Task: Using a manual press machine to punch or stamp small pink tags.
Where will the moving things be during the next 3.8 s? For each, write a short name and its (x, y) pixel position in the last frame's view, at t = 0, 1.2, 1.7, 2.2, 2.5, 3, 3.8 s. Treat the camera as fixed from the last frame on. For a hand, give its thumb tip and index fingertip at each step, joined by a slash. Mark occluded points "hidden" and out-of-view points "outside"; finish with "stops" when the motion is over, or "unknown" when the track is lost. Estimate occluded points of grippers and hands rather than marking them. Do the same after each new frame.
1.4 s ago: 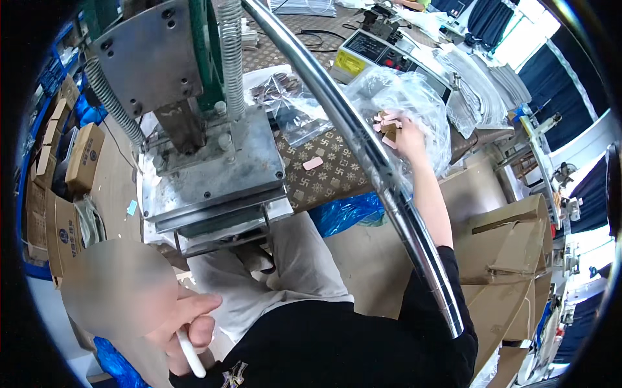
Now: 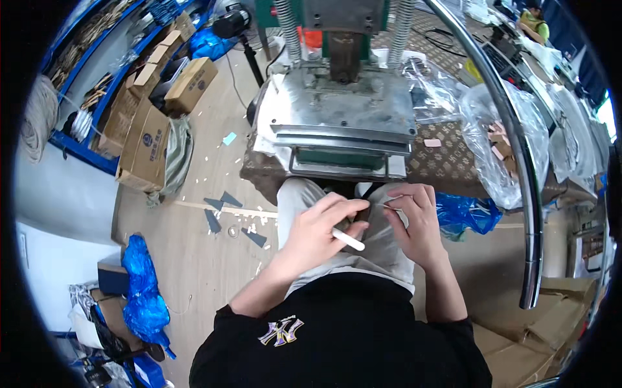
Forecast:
white-handled pick tool: (336, 234) (324, 224) (263, 308) (228, 243) (220, 279) (219, 270) (269, 184)
small pink tag: (382, 206) (365, 214) (420, 156) stops
left hand: (357, 222)/(359, 207) (351, 220)/(353, 210) (322, 299)/(317, 251) outside/(299, 375) outside outside (265, 212)/(285, 171)
right hand: (389, 211)/(393, 207) (372, 225)/(376, 214) (425, 169)/(428, 161) (421, 182)/(430, 162) (420, 180)/(430, 160) (419, 184)/(429, 163) (413, 187)/(428, 163)

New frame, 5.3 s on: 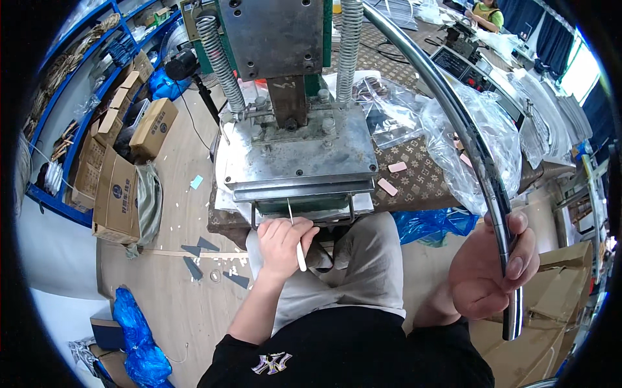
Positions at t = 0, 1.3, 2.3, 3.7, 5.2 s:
white-handled pick tool: (298, 244) (301, 227) stops
chrome press lever: (462, 124) (456, 119) (460, 120) (471, 120) (481, 141)
left hand: (313, 228)/(308, 226) (307, 218)/(307, 206) (308, 217)/(309, 206) (306, 215)/(307, 203) (304, 212)/(305, 203)
right hand: (489, 306)/(506, 281) (487, 311)/(513, 288) (499, 323)/(536, 283) (474, 309)/(496, 291) (460, 297)/(491, 284)

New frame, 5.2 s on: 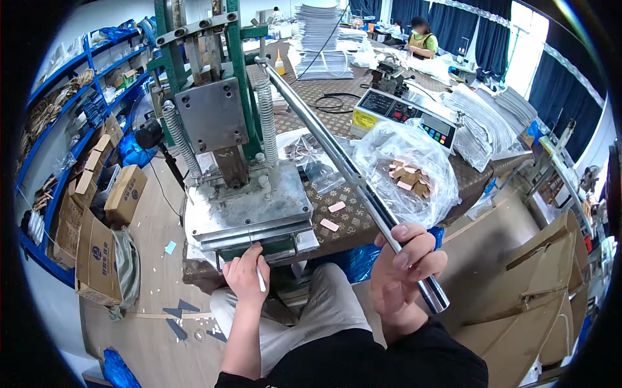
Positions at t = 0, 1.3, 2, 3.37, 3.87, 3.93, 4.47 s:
white-handled pick tool: (259, 271) (261, 266) (261, 267) (264, 274) (266, 275) (267, 276) (254, 294)
chrome press lever: (345, 167) (351, 173) (351, 166) (361, 155) hidden hidden hidden
left hand: (259, 258)/(259, 250) (262, 253)/(261, 246) (262, 253)/(261, 246) (266, 262)/(265, 254) (268, 264)/(268, 259) (269, 265)/(269, 260) (263, 289)/(260, 274)
right hand: (378, 290)/(408, 275) (398, 284)/(422, 260) (430, 280)/(428, 256) (450, 294)/(440, 268) unknown

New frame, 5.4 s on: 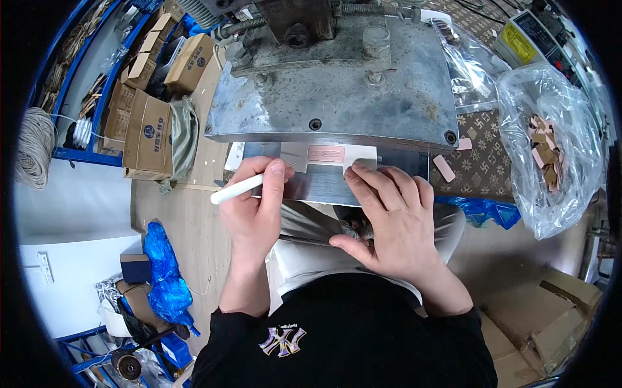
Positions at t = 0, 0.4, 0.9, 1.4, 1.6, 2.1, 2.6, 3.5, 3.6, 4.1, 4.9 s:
white-handled pick tool: (255, 181) (260, 178) (265, 174) (271, 181) (282, 178) (291, 172) (319, 210) (279, 230) (243, 224) (194, 244) (213, 301)
small pink tag: (326, 153) (326, 153) (326, 153) (326, 153) (326, 153) (326, 153) (326, 153) (325, 153) (319, 156) (234, 232) (261, 334)
left hand: (276, 164)/(281, 166) (282, 162)/(284, 164) (287, 158)/(287, 160) (293, 164)/(294, 166) (308, 165)/(310, 167) (314, 160)/(318, 164) (333, 189)/(334, 180) (307, 196)/(305, 188) (277, 195)/(276, 190) (216, 226)/(220, 228) (240, 304)/(255, 295)
right hand: (336, 241)/(354, 176) (337, 240)/(353, 176) (335, 240)/(353, 176) (336, 238)/(353, 176) (335, 239)/(353, 177) (335, 238)/(355, 176) (336, 237)/(354, 178) (338, 226)/(354, 164) (335, 236)/(349, 172) (278, 269)/(276, 232) (318, 320)/(313, 317)

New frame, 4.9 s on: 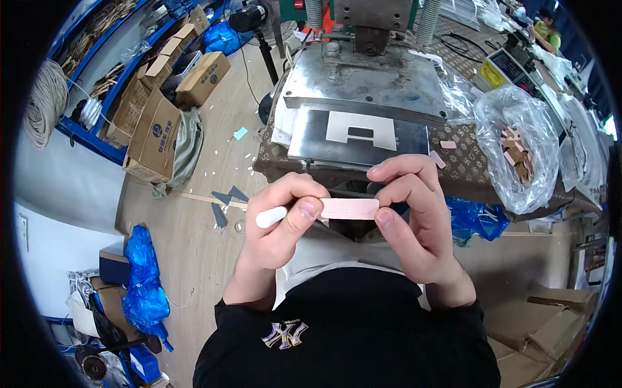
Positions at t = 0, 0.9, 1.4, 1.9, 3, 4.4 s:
white-handled pick tool: (281, 211) (258, 259) (238, 276) (312, 230) (346, 150) (352, 168)
small pink tag: (437, 159) (437, 159) (437, 159) (440, 156) (367, 132) (365, 134)
small pink tag: (349, 209) (431, 183) (459, 143) stops
left hand: (316, 204)/(324, 205) (352, 386)/(355, 385) outside (355, 210)/(353, 198) (342, 149)/(356, 134) (349, 158)/(355, 135)
right hand: (382, 214)/(378, 212) (443, 193)/(443, 194) (463, 151)/(467, 150) (440, 163)/(444, 159) (380, 170)/(384, 142) (356, 179)/(374, 133)

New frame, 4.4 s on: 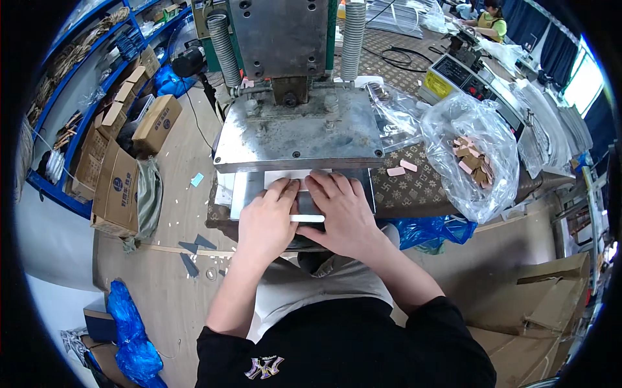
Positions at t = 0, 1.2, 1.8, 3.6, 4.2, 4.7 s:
white-handled pick tool: (296, 218) (305, 221) (306, 217) (296, 233) stops
chrome press lever: hidden outside outside outside outside (525, 30)
sliding metal tray with handle and paper template: (302, 196) (302, 196) (302, 196) (305, 180) (302, 185) (302, 185)
left hand: (293, 208)/(295, 184) (307, 215)/(306, 186) (308, 210)/(305, 183) (304, 225)/(299, 216) (299, 227)/(294, 217) (301, 226)/(293, 215)
right hand: (303, 228)/(313, 179) (315, 225)/(316, 191) (317, 223)/(318, 191) unknown

